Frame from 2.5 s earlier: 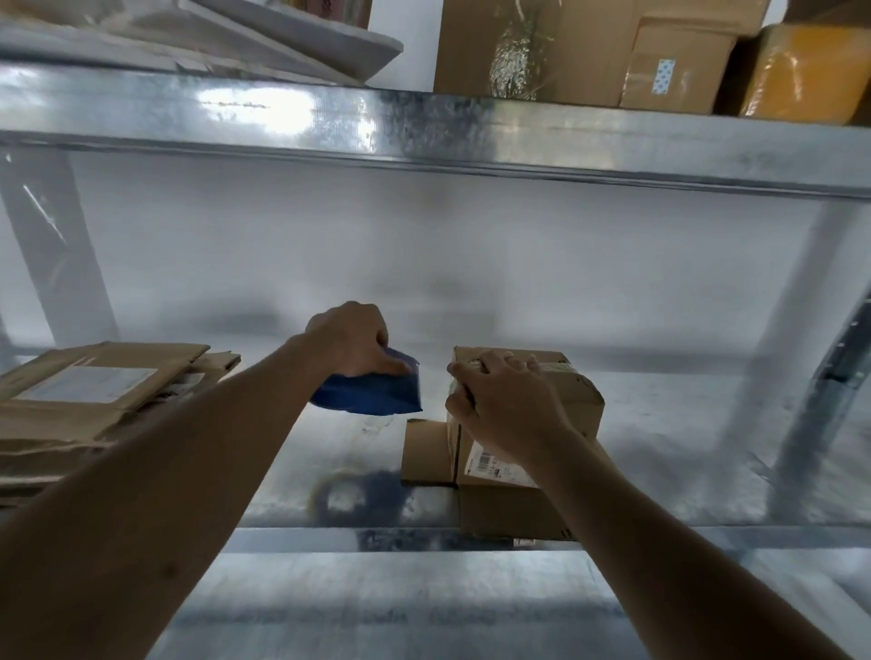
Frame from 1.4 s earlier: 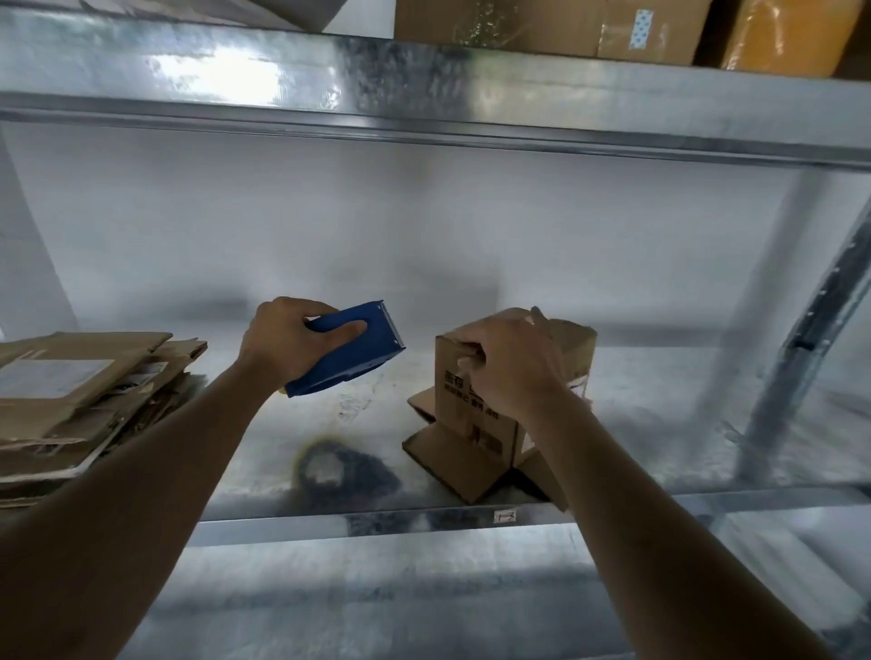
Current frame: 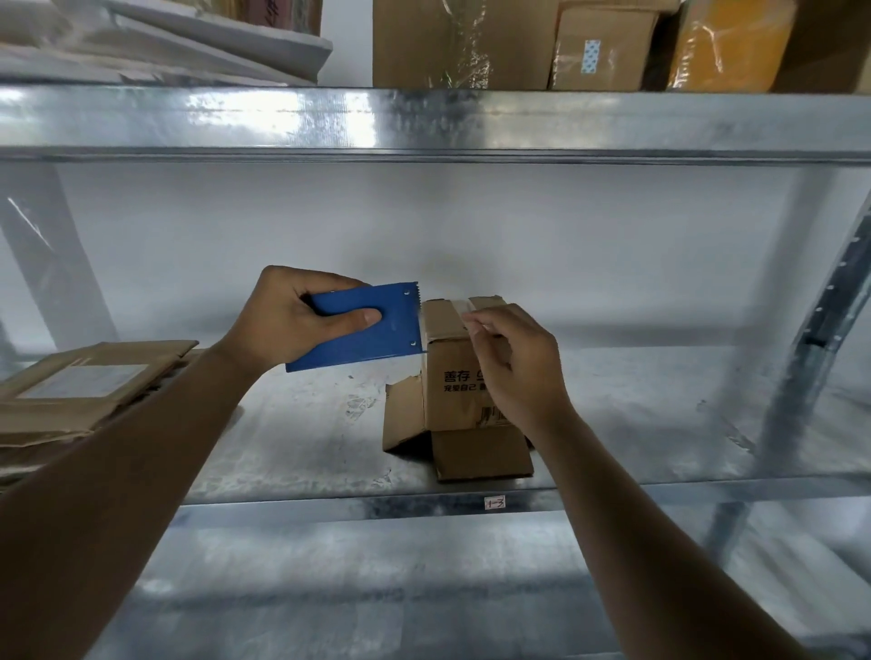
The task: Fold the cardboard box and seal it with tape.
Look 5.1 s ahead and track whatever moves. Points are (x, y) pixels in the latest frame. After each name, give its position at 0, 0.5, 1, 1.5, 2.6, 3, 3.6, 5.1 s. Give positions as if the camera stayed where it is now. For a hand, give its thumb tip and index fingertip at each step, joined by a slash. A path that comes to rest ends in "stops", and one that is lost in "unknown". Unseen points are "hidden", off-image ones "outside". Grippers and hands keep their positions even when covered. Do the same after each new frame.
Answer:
blue tape dispenser: (358, 327) (365, 319) (370, 320) (384, 315) (371, 324) (376, 326) (374, 328) (339, 353)
left hand: (368, 314)/(371, 287) (370, 294)/(379, 270) (370, 277)/(378, 265) (397, 300)/(401, 276) (389, 308)/(392, 289) (392, 310)/(398, 295) (390, 310)/(394, 297) (355, 343)/(357, 327)
right hand: (478, 323)/(468, 312) (426, 324)/(418, 283) (463, 304)/(435, 316) (465, 319)/(463, 317) (535, 331)/(533, 332) (526, 330)/(529, 335) (508, 339)/(499, 327) (444, 353)/(438, 338)

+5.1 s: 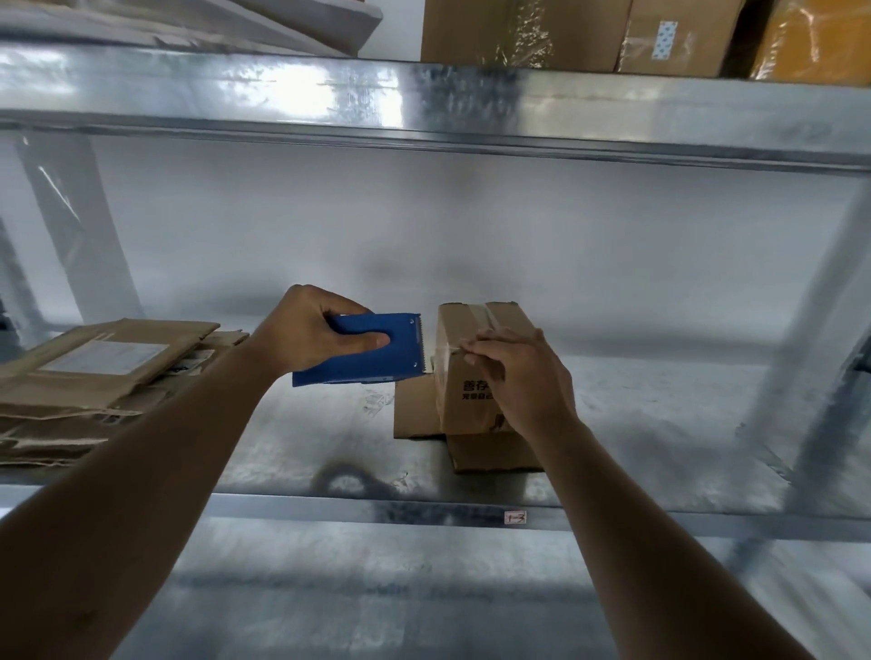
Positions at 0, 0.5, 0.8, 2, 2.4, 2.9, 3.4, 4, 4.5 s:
small brown cardboard box: (479, 381) (472, 380) (483, 380) (477, 377) (486, 376) (496, 382) (490, 390) (473, 395) (460, 391)
blue tape dispenser: (362, 348) (365, 350) (378, 354) (370, 340) (371, 340) (359, 327) (343, 333) (324, 333) (332, 332)
left hand: (379, 338)/(382, 322) (389, 339)/(385, 329) (404, 339)/(391, 330) (385, 318)/(373, 314) (390, 317)/(376, 310) (370, 306)/(366, 294) (353, 311)/(355, 301) (318, 314)/(334, 294) (318, 299)/(336, 303)
right hand: (471, 355)/(465, 339) (439, 353)/(457, 353) (428, 360)/(453, 331) (448, 342)/(452, 331) (450, 344)/(469, 323) (500, 369)/(492, 309) (494, 366)/(489, 322) (421, 368)/(458, 326) (498, 368)/(453, 319)

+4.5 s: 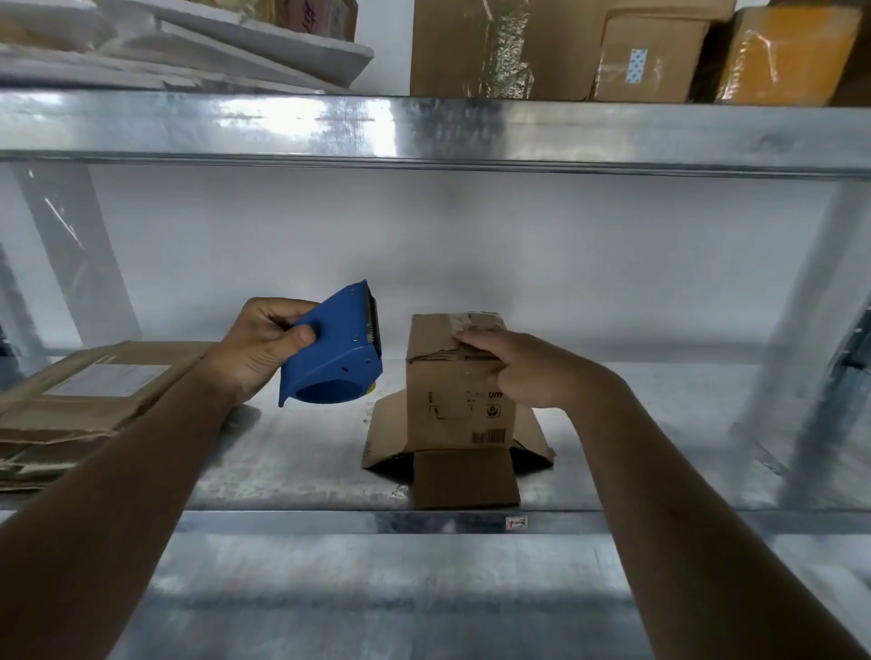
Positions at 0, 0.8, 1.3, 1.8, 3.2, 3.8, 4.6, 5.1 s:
blue tape dispenser: (333, 348) (332, 356) (340, 349) (349, 333) (353, 348) (347, 353) (333, 366) (336, 370)
left hand: (319, 317)/(336, 320) (309, 326)/(321, 347) (348, 323)/(348, 305) (362, 326)/(370, 295) (369, 339)/(375, 317) (362, 340)/(368, 319) (351, 368)/(356, 338) (353, 368)/(356, 345)
right hand: (494, 377)/(449, 331) (401, 313)/(376, 320) (425, 331)/(417, 316) (530, 326)/(525, 329) (522, 349)/(522, 340) (454, 371)/(448, 352) (428, 366)/(437, 348) (411, 376)/(415, 365)

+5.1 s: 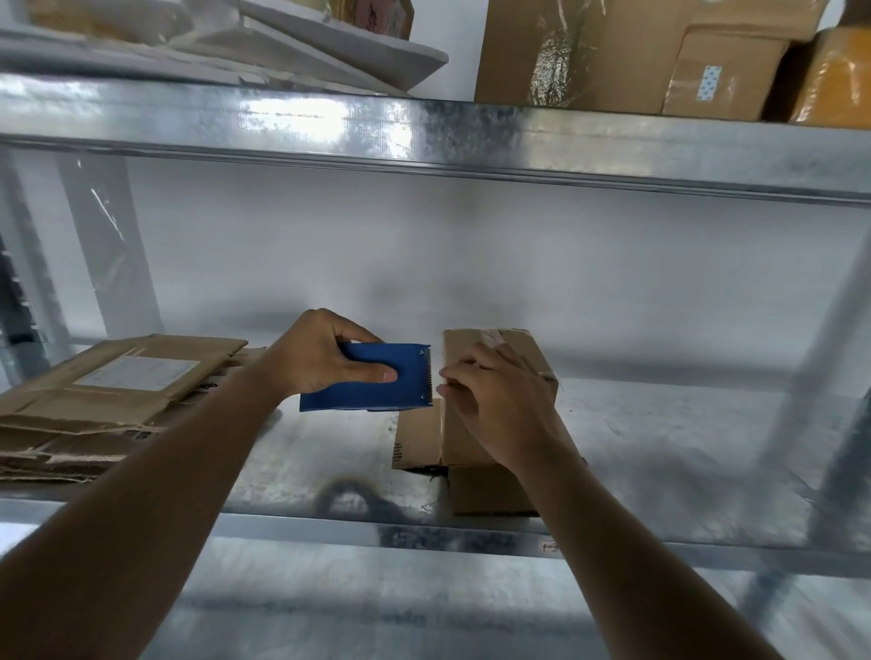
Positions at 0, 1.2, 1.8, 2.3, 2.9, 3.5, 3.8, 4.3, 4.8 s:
blue tape dispenser: (372, 377) (348, 381) (374, 382) (378, 378) (343, 381) (359, 373) (363, 391) (355, 401) (350, 412)
left hand: (390, 375)/(392, 352) (367, 379)/(371, 357) (401, 379)/(392, 364) (410, 369)/(393, 352) (376, 370)/(354, 359) (391, 360)/(373, 354) (380, 375)/(358, 386) (372, 392)/(361, 375) (449, 352)/(458, 337)
right hand: (446, 387)/(451, 376) (442, 395)/(446, 386) (438, 399)/(450, 396) (438, 403)/(453, 383) (443, 376)/(457, 358) (444, 362)/(463, 348) (432, 380)/(464, 355) (472, 370)/(486, 350) (536, 369)/(544, 349)

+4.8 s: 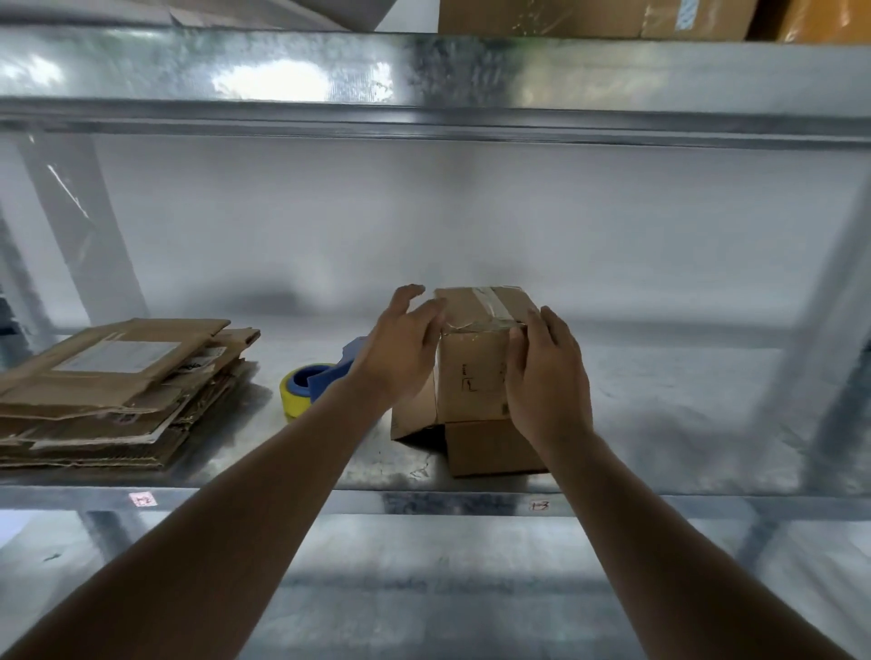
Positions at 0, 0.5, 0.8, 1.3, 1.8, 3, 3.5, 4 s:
small brown cardboard box: (479, 372) (490, 378) (490, 376) (486, 385) (485, 389) (490, 385) (483, 385) (482, 385)
left hand: (432, 320)/(441, 304) (454, 328)/(453, 344) (458, 329)/(449, 316) (488, 352)/(481, 329) (481, 354)/(482, 328) (504, 343)/(482, 334) (477, 329)/(479, 312) (484, 310)/(470, 298)
right hand: (520, 331)/(529, 312) (537, 337)/(551, 311) (537, 329)/(539, 317) (519, 324)/(508, 322) (509, 351)/(503, 323) (516, 336)/(500, 321) (496, 304)/(486, 301) (493, 288)/(480, 290)

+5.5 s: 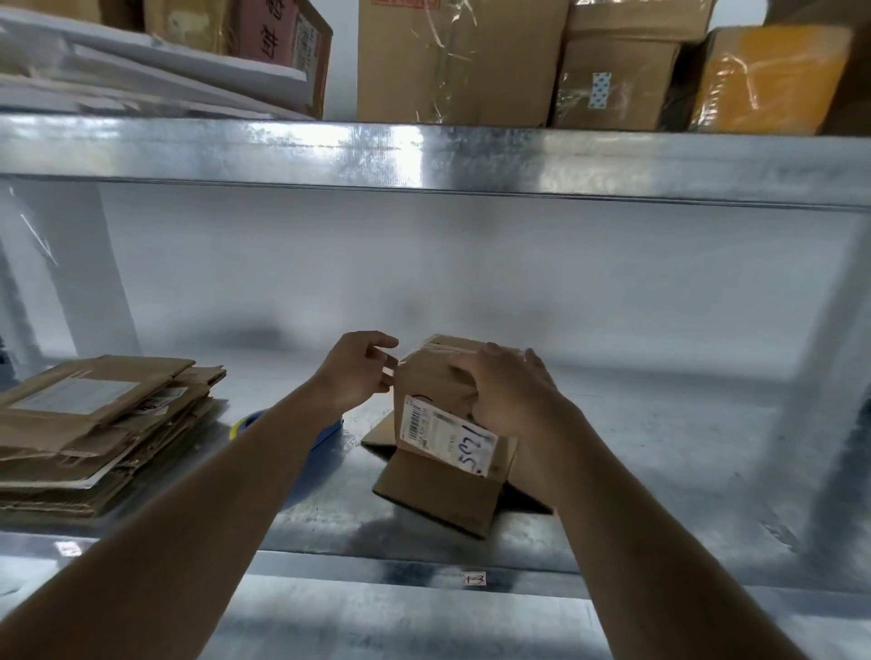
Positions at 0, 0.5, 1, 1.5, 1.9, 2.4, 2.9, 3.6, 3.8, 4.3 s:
left hand: (372, 359)/(392, 351) (398, 369)/(430, 345) (383, 386)/(424, 349) (414, 369)/(428, 361) (392, 377)/(411, 369) (394, 391)/(404, 381) (421, 389)/(428, 376) (413, 392)/(431, 386) (409, 393)/(427, 384) (405, 395)/(418, 383)
right hand: (468, 393)/(448, 363) (514, 399)/(473, 367) (428, 392)/(459, 369) (468, 384)/(462, 362) (497, 365)/(487, 363) (518, 388)/(506, 357) (500, 374)/(503, 377) (490, 403)/(499, 384) (496, 398)/(503, 379) (452, 407)/(451, 379)

